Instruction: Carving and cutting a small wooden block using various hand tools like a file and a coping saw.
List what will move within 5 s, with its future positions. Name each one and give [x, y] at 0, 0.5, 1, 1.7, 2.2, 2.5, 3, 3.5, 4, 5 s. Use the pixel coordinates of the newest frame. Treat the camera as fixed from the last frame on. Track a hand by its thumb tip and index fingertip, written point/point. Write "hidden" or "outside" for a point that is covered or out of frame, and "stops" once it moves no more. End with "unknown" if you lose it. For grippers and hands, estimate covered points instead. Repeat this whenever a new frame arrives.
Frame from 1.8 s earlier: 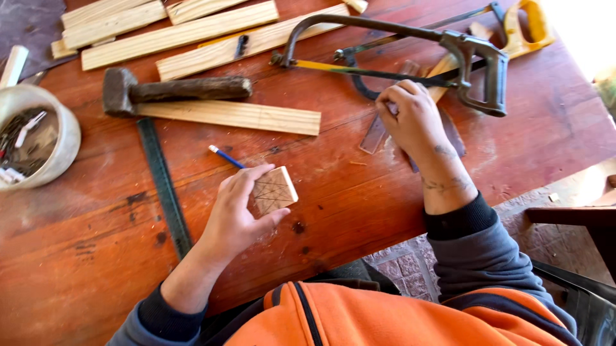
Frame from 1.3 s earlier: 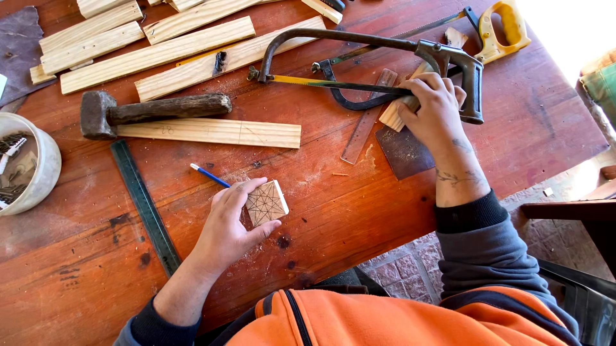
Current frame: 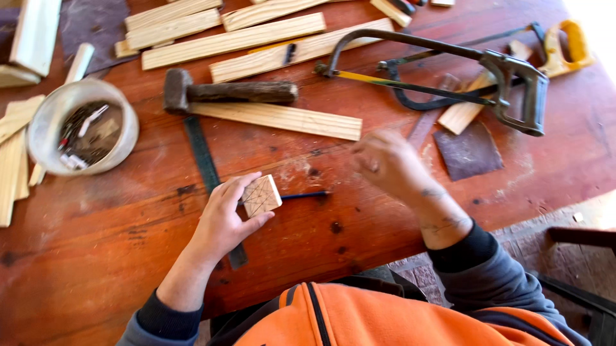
small wooden block with pencil pattern: [261, 196] [311, 183] [324, 178] [350, 193] [351, 195] [300, 189] [232, 189] [219, 193] [210, 206] [171, 197]
gray metal hacksaw: [438, 72] [431, 65] [430, 52] [402, 49] stops
long pine slat with pencil marks: [274, 118] [274, 118] [274, 118] [274, 118] [274, 118] [274, 118] [266, 113] [269, 113] [258, 133] [262, 138]
short pine slat with knot: [478, 93] [478, 93] [478, 93] [478, 93] [466, 124] [480, 113] [466, 131] stops
hammer with rough wooden handle: [226, 92] [226, 92] [226, 92] [226, 92] [226, 92] [226, 92] [226, 92] [226, 92] [226, 92] [209, 79]
dark green ruler: [211, 183] [211, 183] [211, 183] [211, 183] [211, 183] [211, 183] [211, 183] [211, 183] [211, 183] [143, 234]
purple sandpaper piece: [468, 151] [468, 151] [468, 151] [468, 151] [450, 195] [445, 194] stops
left hand: [270, 218]/[257, 175] [319, 204]/[310, 163] [331, 200]/[326, 159] [353, 217]/[355, 173] [352, 218]/[359, 171] [304, 210]/[301, 166] [245, 209]/[225, 167] [232, 213]/[214, 172] [221, 225]/[205, 186] [186, 212]/[161, 176]
right hand: [355, 162]/[355, 154] [535, 101]/[551, 79] [539, 54]/[538, 43] [499, 135]/[478, 111] [467, 165]/[458, 147] [426, 145]/[414, 132] [324, 137]/[323, 116] [349, 112]/[341, 111] [318, 141]/[309, 131] [229, 92]/[231, 71]

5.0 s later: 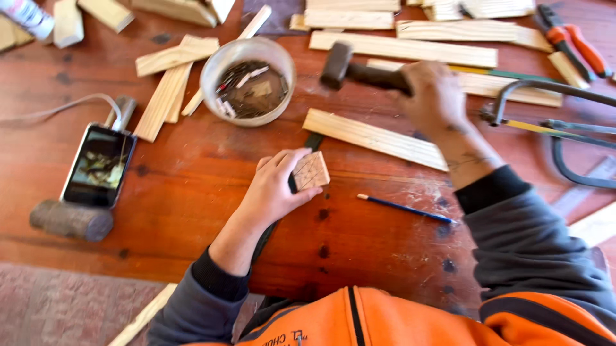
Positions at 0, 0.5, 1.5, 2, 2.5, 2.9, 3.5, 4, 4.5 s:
small wooden block with pencil pattern: [310, 172] [329, 185] [374, 169] [368, 161] [357, 159] [362, 145] [362, 192] [361, 197] [360, 215]
blue pencil: [406, 209] [406, 209] [406, 209] [406, 209] [406, 209] [406, 209] [406, 209] [406, 209] [459, 214]
long pine slat with pencil marks: [380, 140] [380, 140] [380, 140] [380, 140] [380, 140] [398, 149] [383, 192] [397, 192] [397, 200]
hammer with rough wooden handle: [380, 77] [370, 105] [376, 107] stops
yellow and green loose saw blade: [489, 72] [489, 72] [474, 78] [463, 82] [452, 83] [441, 81] [460, 126] [464, 232] [527, 234]
dark green ruler: [284, 197] [293, 176] stops
left hand: [318, 191]/[309, 150] [332, 211]/[335, 161] [378, 192]/[380, 147] [372, 183]/[370, 140] [363, 177]/[358, 139] [366, 166]/[366, 129] [361, 212]/[364, 176] [358, 219]/[364, 181] [358, 234]/[366, 197]
right hand: [390, 95]/[403, 77] [380, 126]/[386, 103] [467, 82]/[469, 74] [464, 80]/[459, 79] [445, 86]/[438, 81] [437, 85]/[436, 85] [458, 133]/[456, 120] [435, 229]/[439, 218] [491, 238]/[500, 231]

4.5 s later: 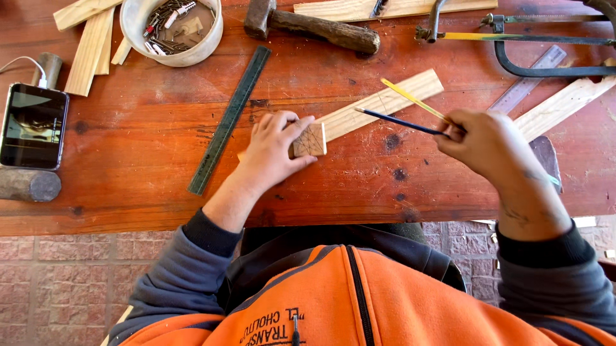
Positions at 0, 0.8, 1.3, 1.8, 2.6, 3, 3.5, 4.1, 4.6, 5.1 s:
small wooden block with pencil pattern: [308, 140] [314, 166] [306, 140] [312, 134] [243, 89] [318, 141] [316, 142] [316, 140] [311, 122] [278, 122]
blue pencil: [402, 123] [381, 90] [390, 59] stops
long pine slat with pencil marks: [344, 120] [359, 168] [241, 144] stops
long plain pine slat: outside outside outside outside [350, 125] [346, 137] [264, 141] stops
short pine slat with knot: [563, 106] [563, 106] [563, 106] [563, 106] [563, 106] [563, 106] [563, 106] [565, 119] [493, 120] [334, 136]
yellow and green loose saw blade: [467, 130] [441, 93] outside outside [447, 96] [445, 113] [457, 110] [613, 110] [552, 94] [377, 114]
left hand: [309, 160]/[311, 121] [313, 186]/[321, 147] [305, 161]/[312, 120] [314, 154]/[319, 110] [261, 107]/[227, 64] [321, 163]/[321, 119] [310, 161]/[323, 121] [309, 158]/[324, 117] [312, 143]/[314, 97] [277, 148]/[274, 92]
right hand: [436, 142]/[445, 136] [413, 99]/[417, 93] outside outside [434, 140]/[410, 110] [421, 149]/[398, 116] [420, 150]/[411, 117] [566, 139]/[539, 99] [511, 137]/[505, 104] [349, 156]/[347, 125]

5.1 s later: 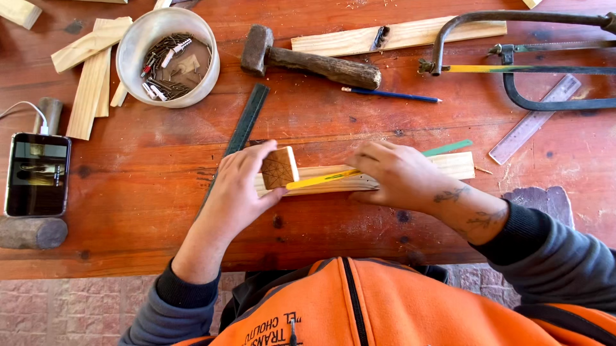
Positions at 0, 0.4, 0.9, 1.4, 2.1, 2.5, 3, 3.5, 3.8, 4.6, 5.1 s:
small wooden block with pencil pattern: [279, 168] [340, 178] [346, 176] [356, 176] stops
short pine slat with knot: [337, 178] [370, 175] [382, 174] stops
yellow and green loose saw blade: [380, 165] [421, 162] [437, 183] [407, 214] [396, 214] [393, 211] [395, 217] [395, 218] [394, 215] stops
left hand: [279, 193]/[274, 140] [338, 202]/[345, 157] [349, 196]/[346, 157] [357, 198]/[353, 151] [356, 198]/[351, 161] stops
right hand: [353, 199]/[350, 166] [389, 190]/[385, 159] [433, 187]/[428, 190] [400, 215]/[396, 186] [392, 220]/[378, 192] [393, 219]/[376, 192] [395, 225]/[379, 200] [399, 225]/[381, 200] [397, 224]/[381, 199] [394, 224]/[379, 200] [393, 221]/[378, 194]

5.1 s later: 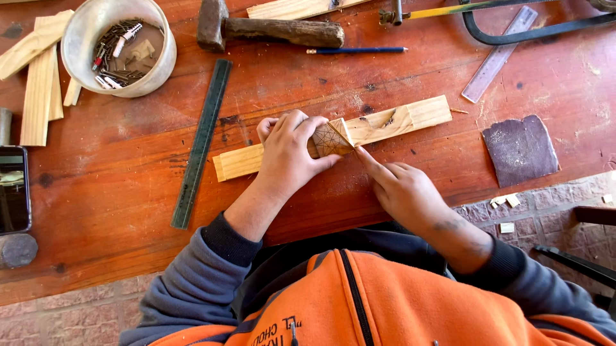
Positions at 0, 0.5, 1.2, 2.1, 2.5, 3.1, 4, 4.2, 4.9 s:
yellow and green loose saw blade: [375, 166] [375, 169] [379, 182] [390, 177] [437, 166] [430, 213] [364, 146] stops
left hand: [336, 162]/[324, 124] [337, 163]/[324, 125] [335, 161]/[323, 121] [332, 159]/[317, 116] [323, 148]/[318, 104] [338, 161]/[322, 120] [340, 161]/[326, 120] stops
right hand: [376, 178]/[356, 151] [377, 182]/[358, 156] [381, 189]/[361, 163] [388, 179]/[372, 147] [437, 165]/[443, 128] [432, 235]/[424, 225] [379, 173]/[363, 143] stops

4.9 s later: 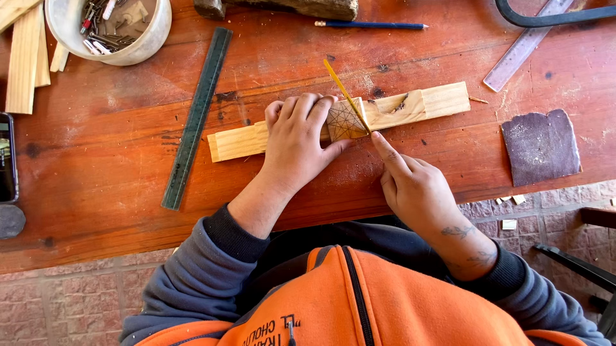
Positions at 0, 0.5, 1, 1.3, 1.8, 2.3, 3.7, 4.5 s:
yellow and green loose saw blade: [371, 133] [370, 136] [372, 139] [369, 134] [374, 142] [366, 131] [373, 142] [379, 148]
right hand: [386, 165]/[368, 134] [392, 170]/[370, 137] [392, 174]/[371, 142] [387, 167]/[367, 137] [393, 170]/[371, 140] [383, 159]/[363, 130] [391, 167]/[370, 136] [394, 176]/[375, 147]

